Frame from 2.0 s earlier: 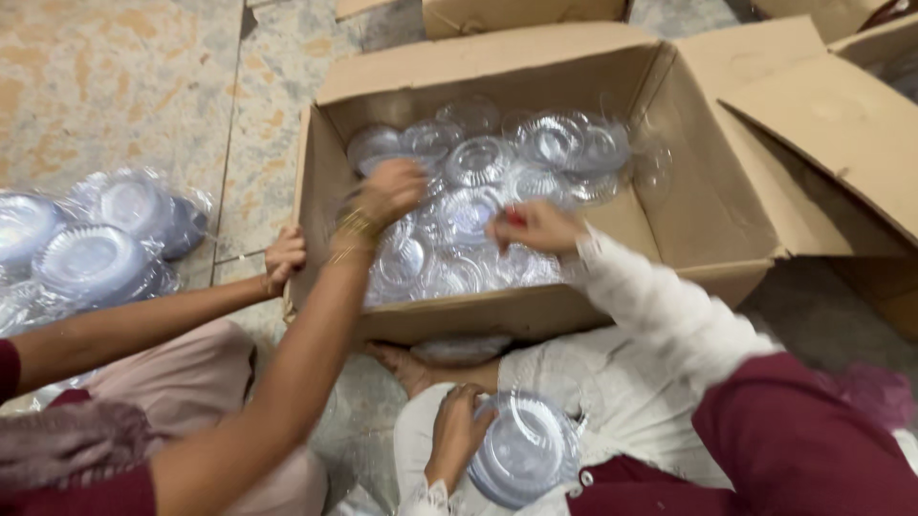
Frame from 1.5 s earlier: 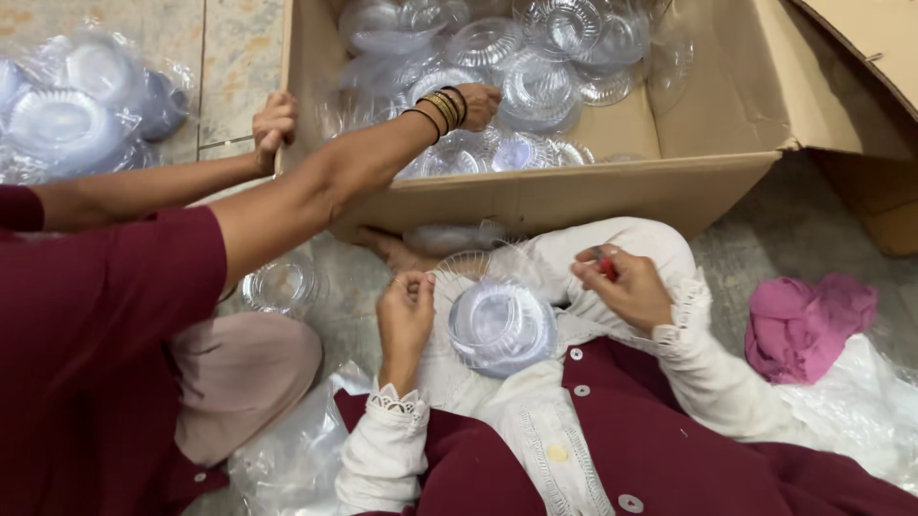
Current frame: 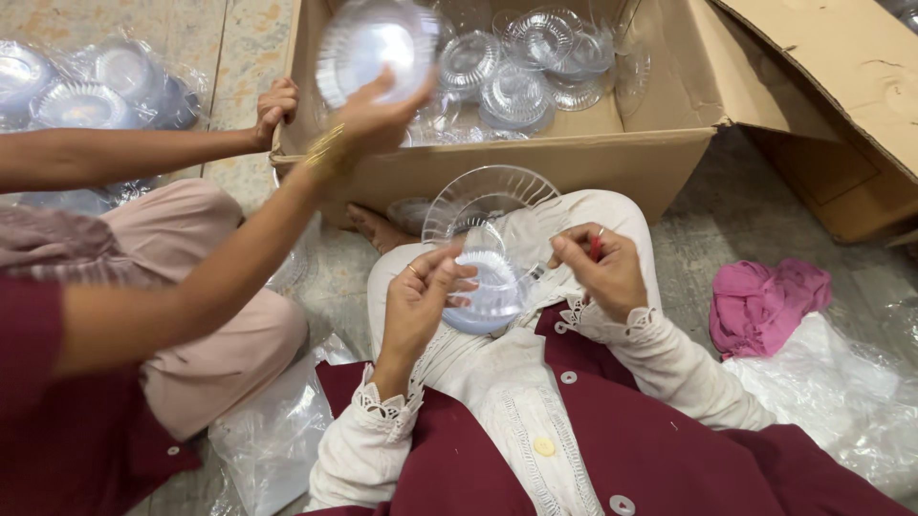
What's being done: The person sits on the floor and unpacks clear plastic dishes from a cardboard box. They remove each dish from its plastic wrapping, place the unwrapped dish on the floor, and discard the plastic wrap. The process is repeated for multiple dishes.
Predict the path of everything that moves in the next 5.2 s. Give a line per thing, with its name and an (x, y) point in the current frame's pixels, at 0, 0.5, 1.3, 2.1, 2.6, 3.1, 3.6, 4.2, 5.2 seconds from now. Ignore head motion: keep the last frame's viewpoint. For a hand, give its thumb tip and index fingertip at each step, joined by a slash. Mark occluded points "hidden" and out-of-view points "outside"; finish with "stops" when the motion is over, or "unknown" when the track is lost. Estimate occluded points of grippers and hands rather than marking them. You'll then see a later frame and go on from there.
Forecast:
red-handled cutter: (594, 249) (661, 253) (636, 233) (619, 259) (612, 253) (519, 236) (480, 212) (512, 230) (459, 218)
clear plastic dish: (493, 238) (590, 207) (577, 196) (556, 226) (542, 232) (458, 209) (442, 222) hidden hidden
clear plastic dish: hidden hidden hidden hidden hidden hidden hidden (351, 336) (384, 210)
left hand: (447, 263)/(456, 246) (454, 226)/(428, 220) (455, 242)/(452, 233) (438, 241)/(438, 232) (436, 248)/(431, 245) (438, 255)/(430, 251) (427, 256)/(421, 250) (303, 318)/(309, 318) (357, 205)/(373, 203)
right hand: (569, 241)/(565, 245) (637, 222)/(645, 208) (621, 206)/(607, 201) (605, 232)/(590, 227) (593, 225)/(577, 222) (482, 197)/(482, 207) (454, 218)/(460, 214) (441, 245)/(439, 222) (446, 238)/(447, 200)

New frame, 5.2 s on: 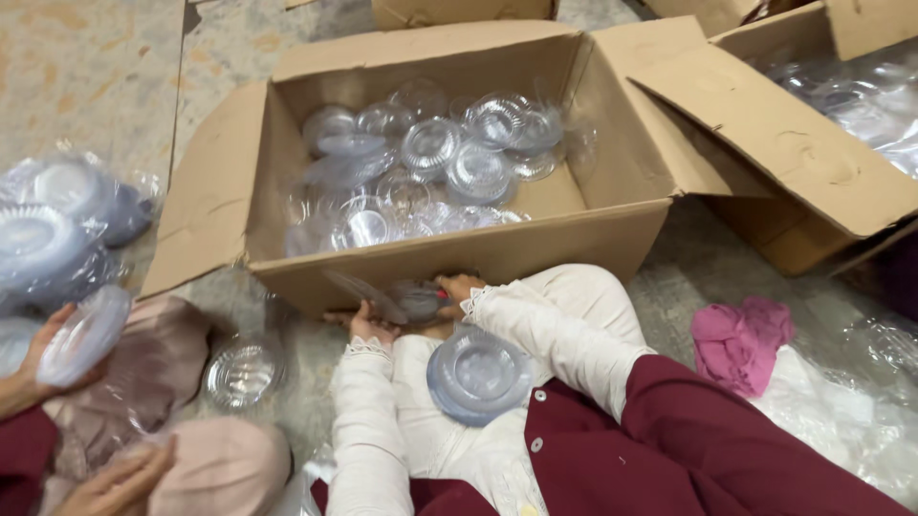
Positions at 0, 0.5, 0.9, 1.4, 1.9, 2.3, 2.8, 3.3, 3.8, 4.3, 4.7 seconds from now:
red-handled cutter: (440, 294) (436, 322) (437, 330) (443, 330) (545, 323) (501, 335) (455, 382) (477, 340) (502, 345) (476, 331) (529, 307)
clear plastic dish: (366, 298) (356, 317) (354, 328) (323, 352) (331, 397) (338, 439) hidden hidden hidden hidden hidden
small stack of clear plastic dishes: (416, 301) (408, 317) (409, 317) (413, 320) (438, 355) (415, 430) (425, 462) (431, 466) (449, 453) (441, 453) (441, 447)
left hand: (337, 297)/(353, 293) (193, 401)/(206, 372) (171, 380)/(192, 350) (190, 380)/(199, 357) (311, 335)/(326, 345) (345, 367)/(361, 376) (347, 408)/(368, 409) (391, 411)/(403, 395) (391, 390)/(404, 402) (382, 406)/(400, 397) (361, 393)/(369, 368)
right hand: (431, 316)/(426, 277) (431, 338)/(423, 291) (437, 330)/(432, 304) (451, 330)/(446, 320) (503, 377)/(484, 348) (478, 380)/(433, 389) (440, 405)/(442, 371) (460, 354)/(465, 340) (487, 359)/(497, 346) (472, 363)/(464, 313) (510, 328)/(524, 305)

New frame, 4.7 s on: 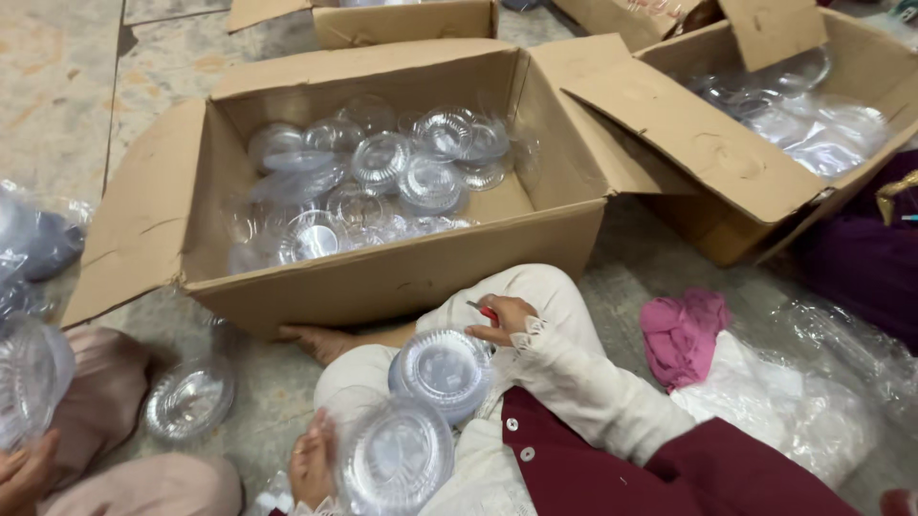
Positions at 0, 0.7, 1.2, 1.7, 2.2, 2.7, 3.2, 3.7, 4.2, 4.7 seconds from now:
red-handled cutter: (488, 312) (483, 370) (521, 318) (515, 274) (504, 307) (484, 339) (536, 298) (552, 325) (518, 296) (488, 351)
clear plastic dish: hidden (389, 441) (380, 326) (412, 321) (405, 320) (388, 291) (447, 310) (505, 408) (404, 310) (421, 319)
left hand: (319, 413)/(327, 387) (348, 427)/(334, 403) (367, 355)/(379, 335) (387, 344)/(408, 332) (377, 339)/(399, 328) (389, 334)/(396, 310) (394, 319)/(376, 297) (443, 378)/(452, 383) (362, 325)/(382, 320) (386, 349)/(402, 336)
right hand: (470, 335)/(483, 312) (456, 386)/(452, 384) (523, 324)/(507, 324) (498, 331)/(499, 266) (496, 338)/(500, 304) (479, 344)/(480, 347) (508, 310)/(505, 309) (520, 341)/(518, 337) (507, 289)/(500, 278) (462, 383)/(482, 350)

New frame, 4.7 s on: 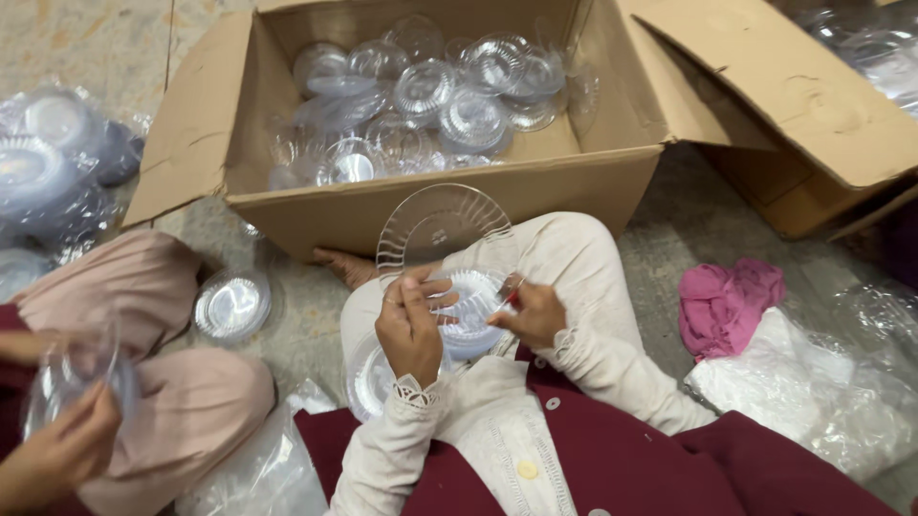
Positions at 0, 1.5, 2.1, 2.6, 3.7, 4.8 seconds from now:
red-handled cutter: (512, 298) (556, 262) (525, 296) (501, 264) (460, 277) (472, 278)
clear plastic dish: (448, 258) (471, 278) (368, 258) (432, 364) hidden hidden
small stack of clear plastic dishes: (382, 378) (382, 378) (382, 378) (420, 376) (362, 318) (358, 298)
left hand: (410, 281)/(427, 271) (429, 281)/(445, 274) (340, 292)/(331, 276) (418, 375)/(409, 352) (380, 348)/(363, 326) (363, 306)/(354, 294)
right hand: (482, 325)/(506, 296) (542, 325)/(553, 264) (506, 310)/(515, 309) (485, 281)/(505, 271) (426, 296)/(440, 272) (454, 293)/(442, 253)

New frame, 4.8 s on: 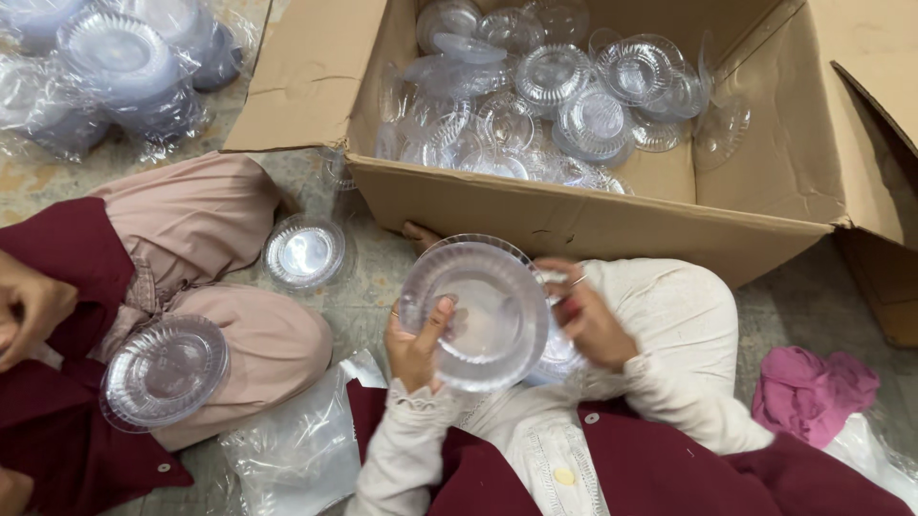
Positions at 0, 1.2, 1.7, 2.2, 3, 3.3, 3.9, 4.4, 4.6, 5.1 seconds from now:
red-handled cutter: (565, 304) (559, 317) (548, 326) (609, 309) (625, 336) (608, 326) (646, 372) (666, 361) (649, 360) (646, 356)
small stack of clear plastic dishes: (475, 314) (469, 340) (440, 306) (377, 296) hidden hidden (391, 314) stops
clear plastic dish: hidden hidden hidden hidden (499, 320) (496, 316) (557, 374) (579, 312) (580, 298) (578, 301)
left hand: (446, 301)/(435, 283) (441, 322)/(432, 301) (414, 294)/(411, 290) (371, 320)/(340, 319) (503, 282)/(486, 266) (498, 279)/(481, 268) (503, 329)/(515, 327) (491, 313)/(514, 304) (528, 347)/(520, 311) (531, 334)/(519, 288)
right hand: (545, 317)/(535, 266) (545, 368)/(559, 316) (532, 355)/(549, 325) (578, 324)/(605, 319) (605, 339)/(621, 340) (592, 331)/(609, 336) (616, 371)/(609, 369) (637, 347)/(636, 350) (629, 351)/(623, 350) (620, 350)/(617, 347)

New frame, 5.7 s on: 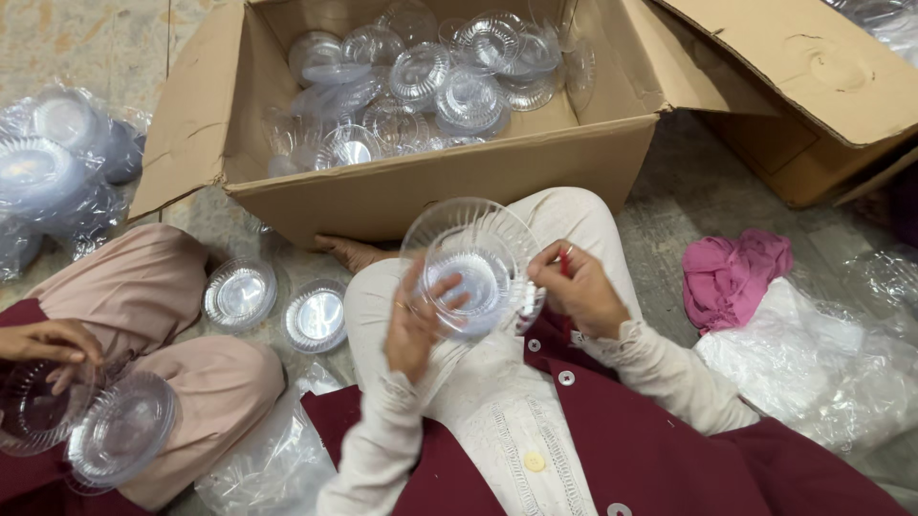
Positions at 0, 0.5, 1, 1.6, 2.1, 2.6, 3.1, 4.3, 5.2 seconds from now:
red-handled cutter: (565, 265) (593, 264) (566, 308) (573, 337) (592, 350) (594, 360) (597, 371) (588, 381) (570, 367)
clear plastic dish: (470, 268) (454, 335) (498, 399) (511, 418) (516, 420) (514, 422) (511, 429) (499, 432) (484, 388)
left hand: (431, 293)/(427, 260) (416, 334)/(428, 316) (457, 367)/(480, 353) (472, 384)/(494, 372) (480, 384)/(501, 372) (477, 385)/(499, 375) (470, 392)/(494, 381) (456, 399)/(479, 388) (440, 382)/(455, 361)
right hand: (531, 275)/(531, 273) (599, 264)/(579, 255) (601, 380)/(565, 320) (625, 407)/(567, 340) (629, 406)/(603, 357) (627, 405)/(607, 366) (629, 449)/(605, 375) (614, 462)/(584, 385) (574, 417)/(576, 372)

